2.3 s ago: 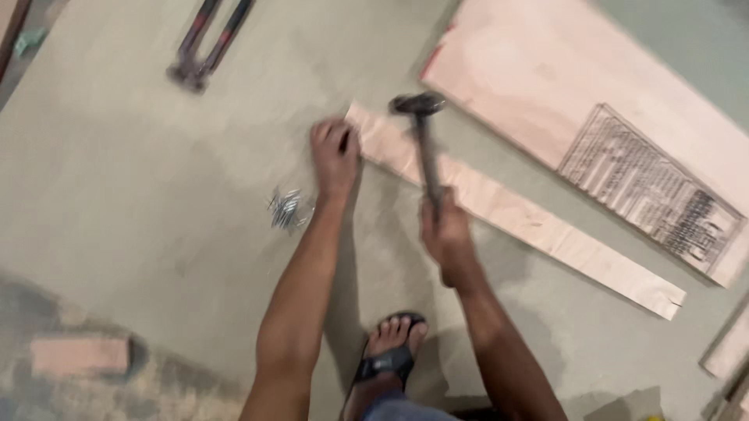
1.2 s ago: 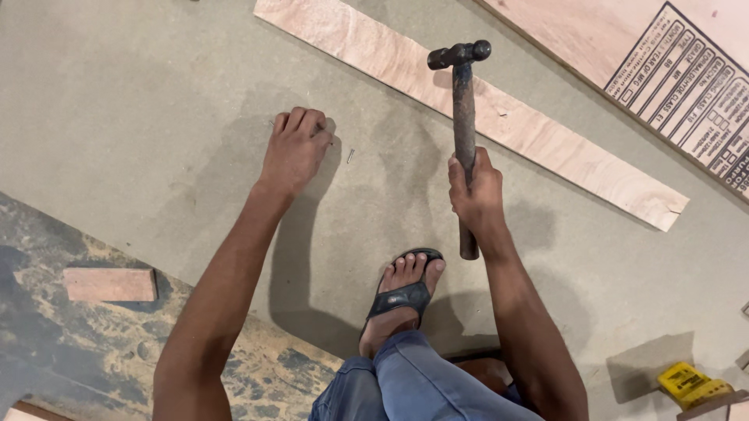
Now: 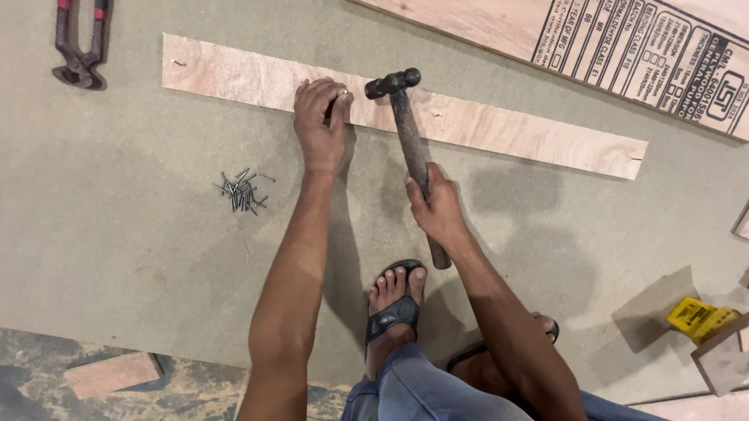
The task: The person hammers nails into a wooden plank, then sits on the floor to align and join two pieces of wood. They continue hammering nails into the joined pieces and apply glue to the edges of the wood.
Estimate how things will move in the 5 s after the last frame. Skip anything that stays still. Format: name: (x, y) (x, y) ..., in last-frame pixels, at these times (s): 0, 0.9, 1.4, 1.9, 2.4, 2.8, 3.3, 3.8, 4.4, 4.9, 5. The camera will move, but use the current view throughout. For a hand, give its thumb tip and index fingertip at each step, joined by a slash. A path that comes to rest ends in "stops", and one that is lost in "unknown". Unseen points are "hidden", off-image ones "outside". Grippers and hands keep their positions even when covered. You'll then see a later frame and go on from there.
ball-peen hammer: (413, 152) (420, 137) (415, 127) (402, 135) (390, 137) (368, 133) (378, 117) (346, 109) (349, 109) (402, 104) (408, 110)
small steel nail: (346, 94) (347, 99) (345, 99) (286, 87) stops
small steel nail: hidden hidden hidden hidden (250, 152) (257, 75) (259, 74) (269, 78) (266, 77) (204, 70) (204, 70)
left hand: (345, 95)/(342, 90) (348, 102)/(344, 96) (344, 107)/(339, 97) (261, 194)/(261, 186) (259, 148)/(257, 147) (269, 79)/(262, 76) (273, 79)/(265, 75) (281, 83)/(272, 79) (280, 85)/(270, 81) (204, 77)/(191, 66) (191, 98)/(178, 83)
right hand: (409, 179)/(414, 178) (415, 180)/(432, 165) (415, 166)/(427, 162) (398, 170)/(406, 168) (386, 170)/(393, 171) (367, 159)/(375, 158) (374, 149)/(379, 152) (357, 148)/(365, 135) (350, 146)/(360, 129) (398, 142)/(408, 140) (403, 146)/(411, 145)

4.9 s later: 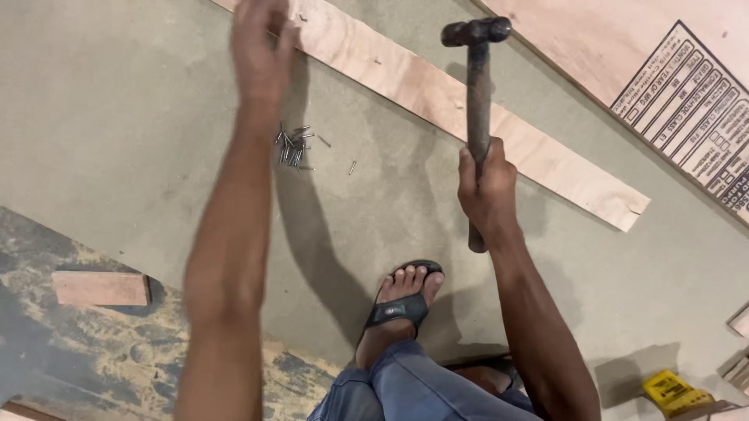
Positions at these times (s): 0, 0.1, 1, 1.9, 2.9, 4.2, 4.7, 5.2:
ball-peen hammer: (479, 115) (482, 122) (507, 179) (568, 261) (551, 236) (543, 190) (448, 164) (461, 164)
small steel nail: hidden hidden (442, 171) (561, 171) (556, 172) (595, 178) stops
left hand: (290, 26)/(282, 12) (271, 43)/(265, 24) (442, 175)/(438, 167) (557, 175)/(556, 170) (555, 177)/(556, 170) (330, 161)/(328, 151) (285, 171)/(287, 150) (282, 162)/(285, 145)
right hand: (463, 150)/(472, 151) (466, 156)/(473, 157) (488, 203)/(490, 207) (544, 271)/(538, 273) (537, 255)/(548, 258) (514, 211)/(512, 215) (434, 194)/(437, 199) (443, 192)/(445, 196)

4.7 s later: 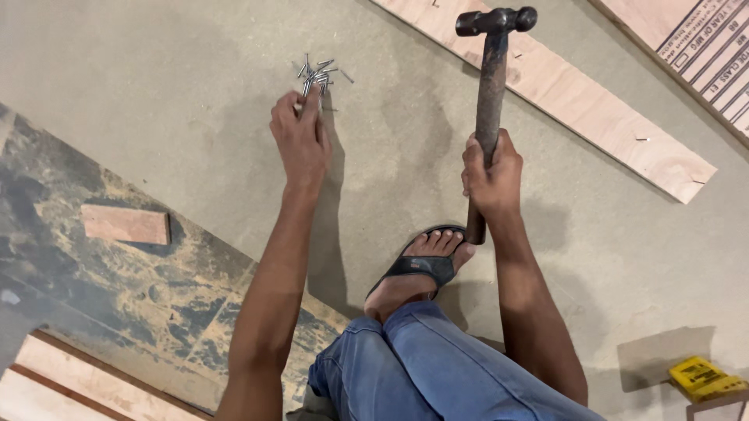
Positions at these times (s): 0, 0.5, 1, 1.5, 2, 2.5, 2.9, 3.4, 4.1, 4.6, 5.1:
ball-peen hammer: (489, 108) (503, 108) (502, 111) (515, 115) (520, 133) (595, 199) (605, 207) (588, 171) (608, 167) (586, 172) (545, 252)
long narrow plywood strip: (515, 58) (515, 58) (515, 58) (515, 58) (515, 58) (515, 58) (515, 58) (515, 58) (515, 58) (515, 58) (580, 91)
small steel nail: hidden hidden hidden hidden (434, 108) (590, 98) (584, 97) (595, 98) (586, 99) (588, 100) (623, 135)
left hand: (319, 116)/(323, 93) (317, 107)/(321, 88) (325, 106)/(324, 97) (327, 117)/(327, 106) (426, 111)/(432, 103) (583, 104)/(586, 97) (581, 97)/(582, 95) (591, 99)/(589, 94) (581, 101)/(580, 97) (582, 101)/(584, 95) (606, 140)/(622, 133)
right hand: (473, 140)/(474, 146) (482, 138)/(483, 144) (483, 139)/(483, 145) (495, 142)/(493, 149) (508, 156)/(508, 163) (579, 207)/(574, 212) (591, 213)/(585, 215) (584, 190)/(590, 193) (598, 196)/(610, 195) (579, 193)/(589, 196) (552, 265)/(577, 252)

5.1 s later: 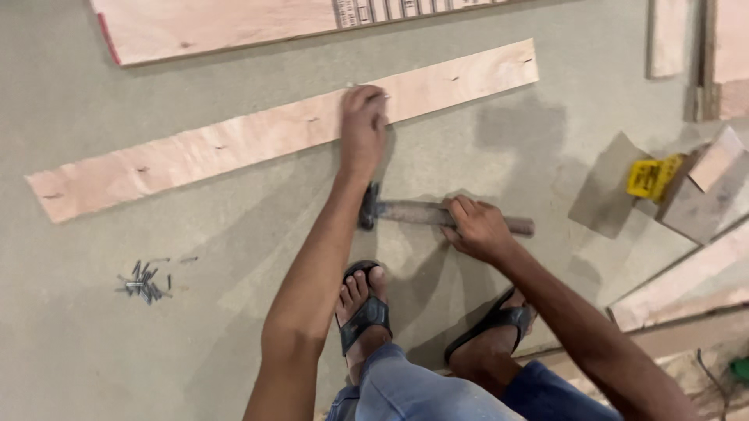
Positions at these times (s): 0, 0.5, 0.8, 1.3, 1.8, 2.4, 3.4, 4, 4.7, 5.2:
long narrow plywood strip: (302, 125) (398, 119) (401, 124) (395, 78) (395, 48) (366, 37) (379, 31) stops
yellow glue tub: (653, 178) (653, 178) (653, 178) (653, 178) (653, 178) (653, 178) (530, 113) (566, 117) (550, 100) (603, 109)
small dark board with a light wood piece: (702, 187) (702, 187) (684, 185) (642, 151) (604, 116) (581, 104) (602, 142) (611, 175) stops
small steel nail: (142, 170) (249, 153) hidden hidden hidden hidden hidden hidden hidden hidden
small steel nail: (455, 78) (553, 78) hidden hidden hidden hidden hidden hidden hidden hidden
small steel nail: (387, 96) (478, 92) hidden hidden hidden hidden hidden hidden hidden hidden
left hand: (381, 109)/(384, 96) (391, 146)/(396, 106) (389, 118)/(387, 110) (385, 109)/(381, 48) (372, 83)/(375, 25) (354, 74)/(353, 9) (505, 145)/(516, 76) (517, 121)/(565, 77) (516, 139)/(517, 80) (435, 77)/(445, 39)
right hand: (444, 225)/(447, 202) (713, 186)/(742, 156) (645, 203)/(719, 182) (591, 182)/(659, 140) (565, 164)/(620, 106) (550, 164)/(592, 98) (582, 159)/(610, 136) (513, 173)/(560, 113) (554, 165)/(546, 151) (525, 90)/(547, 63)

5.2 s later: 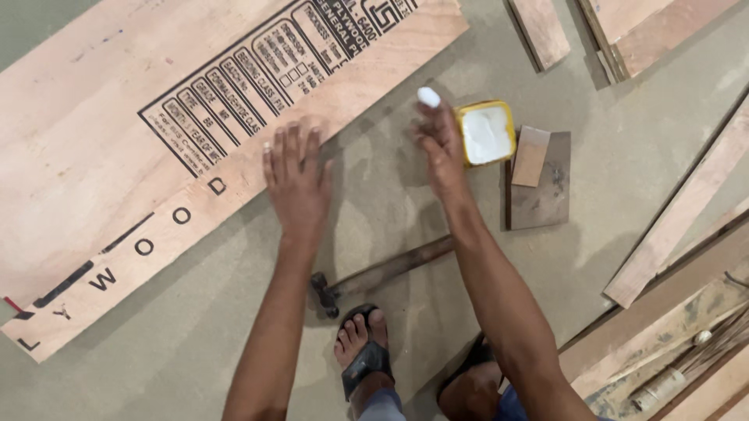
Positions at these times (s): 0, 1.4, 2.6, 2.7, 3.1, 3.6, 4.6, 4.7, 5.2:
left hand: (330, 167)/(319, 135) (308, 168)/(302, 134) (301, 162)/(295, 146) (298, 166)/(294, 143) (298, 173)/(293, 142) (302, 181)/(293, 143) (309, 184)/(297, 146) (310, 182)/(298, 145) (315, 181)/(299, 142)
right hand: (423, 133)/(434, 93) (402, 76)/(401, 26) (468, 156)/(503, 118) (466, 170)/(501, 128) (487, 173)/(512, 147) (451, 168)/(470, 126) (404, 105)/(422, 61) (393, 117)/(411, 69) (348, 166)/(351, 110)

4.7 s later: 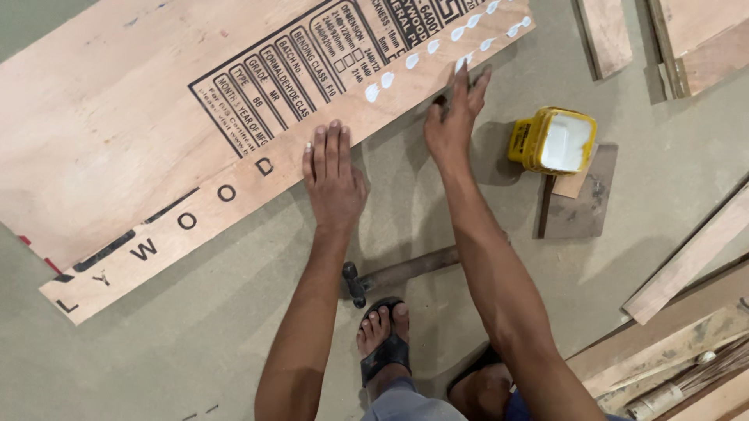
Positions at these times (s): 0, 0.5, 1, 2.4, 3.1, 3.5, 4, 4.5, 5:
yellow glue tub: (555, 141) (555, 141) (555, 141) (555, 141) (555, 141) (555, 141) (544, 155) (346, 210) (103, 292)
left hand: (348, 167)/(342, 129) (353, 167)/(344, 127) (342, 166)/(339, 127) (344, 169)/(338, 130) (348, 170)/(343, 129) (353, 170)/(342, 128) (342, 162)/(336, 124) (353, 241)/(298, 204) (163, 283)/(36, 323)
right hand: (437, 109)/(464, 62) (387, 155)/(400, 99) (508, 165)/(554, 132) (491, 60)/(519, 17) (428, 109)/(436, 61) (400, 145)/(384, 99) (526, 199)/(581, 130) (370, 249)/(359, 199) (186, 339)/(93, 296)

